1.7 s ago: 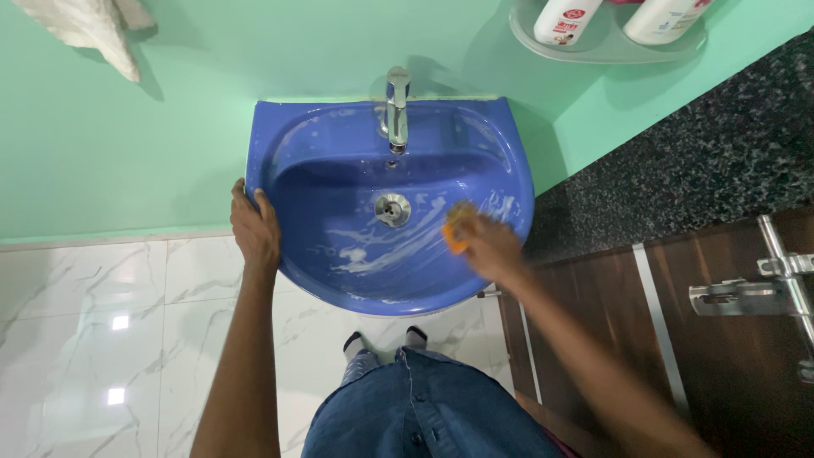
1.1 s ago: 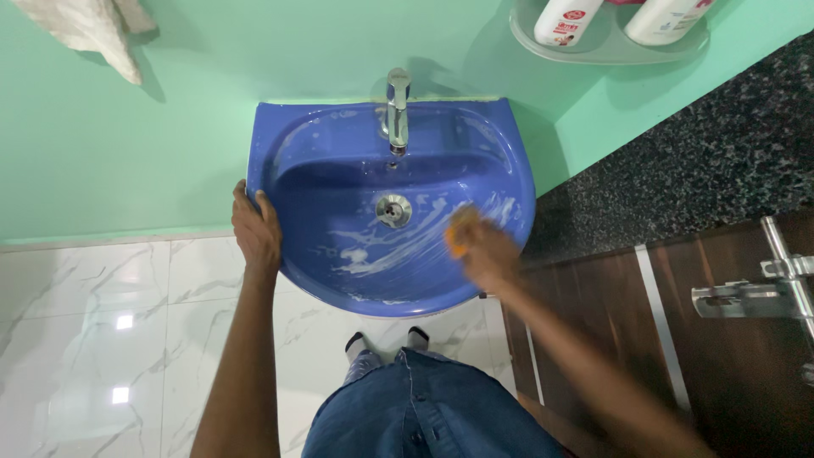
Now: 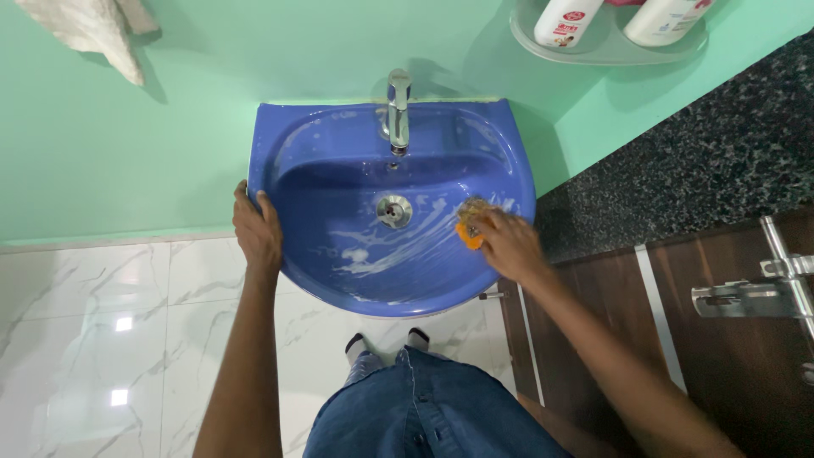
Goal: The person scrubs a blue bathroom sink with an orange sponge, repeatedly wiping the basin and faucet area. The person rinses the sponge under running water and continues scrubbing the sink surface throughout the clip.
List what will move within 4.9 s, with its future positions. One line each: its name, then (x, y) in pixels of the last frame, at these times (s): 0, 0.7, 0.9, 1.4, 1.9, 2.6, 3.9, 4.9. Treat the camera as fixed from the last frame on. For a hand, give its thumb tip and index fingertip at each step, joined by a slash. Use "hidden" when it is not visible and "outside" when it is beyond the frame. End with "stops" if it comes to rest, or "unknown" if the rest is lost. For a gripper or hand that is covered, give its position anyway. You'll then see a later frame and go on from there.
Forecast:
orange scrubbing sponge: (472, 224) (447, 243) (368, 280) (425, 260) (467, 218) (455, 229) (387, 275) (450, 236)
right hand: (477, 248)/(464, 222) (454, 265)/(442, 239) (389, 296)/(383, 271) (437, 278)/(413, 253) (471, 247)/(458, 219) (452, 255)/(444, 239) (385, 283)/(377, 267) (436, 261)/(441, 240)

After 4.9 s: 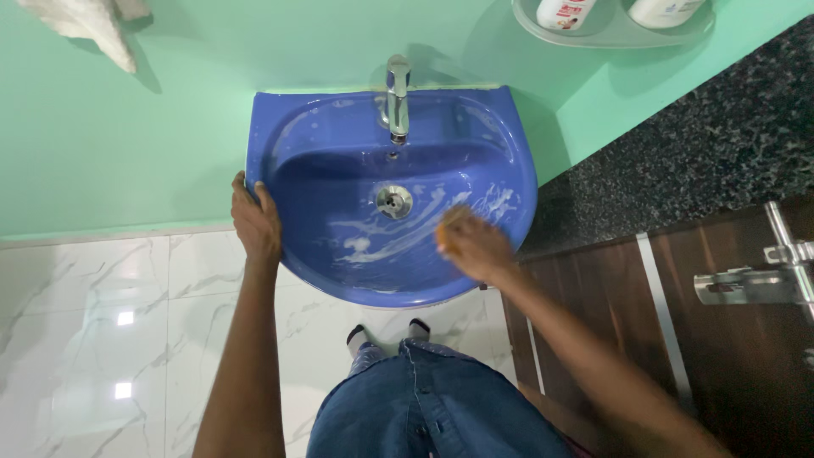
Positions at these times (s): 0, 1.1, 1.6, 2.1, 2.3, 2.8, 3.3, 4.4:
orange scrubbing sponge: (452, 226) (368, 268) (370, 264) (447, 230) (384, 265) (419, 252) (465, 222) (399, 262)
right hand: (438, 252)/(443, 231) (382, 273)/(375, 256) (378, 280)/(373, 259) (436, 256)/(440, 235) (387, 282)/(384, 253) (410, 280)/(410, 254) (454, 246)/(456, 216) (404, 281)/(399, 258)

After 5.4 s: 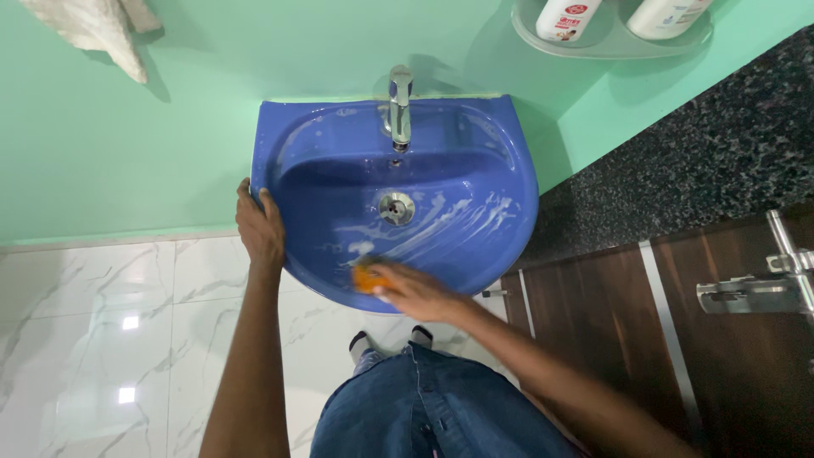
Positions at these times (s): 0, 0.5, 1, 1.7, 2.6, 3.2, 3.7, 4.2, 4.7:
orange scrubbing sponge: (370, 276) (409, 271) (442, 254) (384, 284) (465, 230) (443, 250) (458, 239) (471, 227) (418, 259)
right hand: (378, 291)/(372, 265) (407, 279)/(396, 259) (440, 268)/(432, 257) (400, 291)/(390, 274) (466, 257)/(458, 229) (436, 267)/(432, 264) (448, 262)/(451, 235) (466, 254)/(457, 230) (428, 281)/(417, 265)

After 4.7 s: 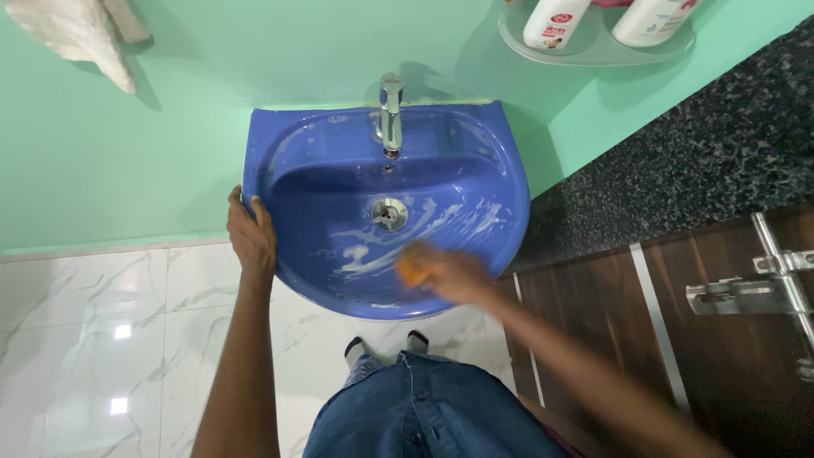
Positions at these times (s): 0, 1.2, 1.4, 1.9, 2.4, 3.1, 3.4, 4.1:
orange scrubbing sponge: (413, 265) (429, 261) (450, 244) (462, 240) (397, 278) (445, 252) (377, 281) (357, 284)
right hand: (423, 287)/(412, 271) (432, 276)/(423, 260) (449, 258)/(443, 254) (465, 260)/(455, 242) (408, 291)/(396, 271) (462, 264)/(441, 252) (387, 301)/(380, 274) (373, 299)/(364, 271)

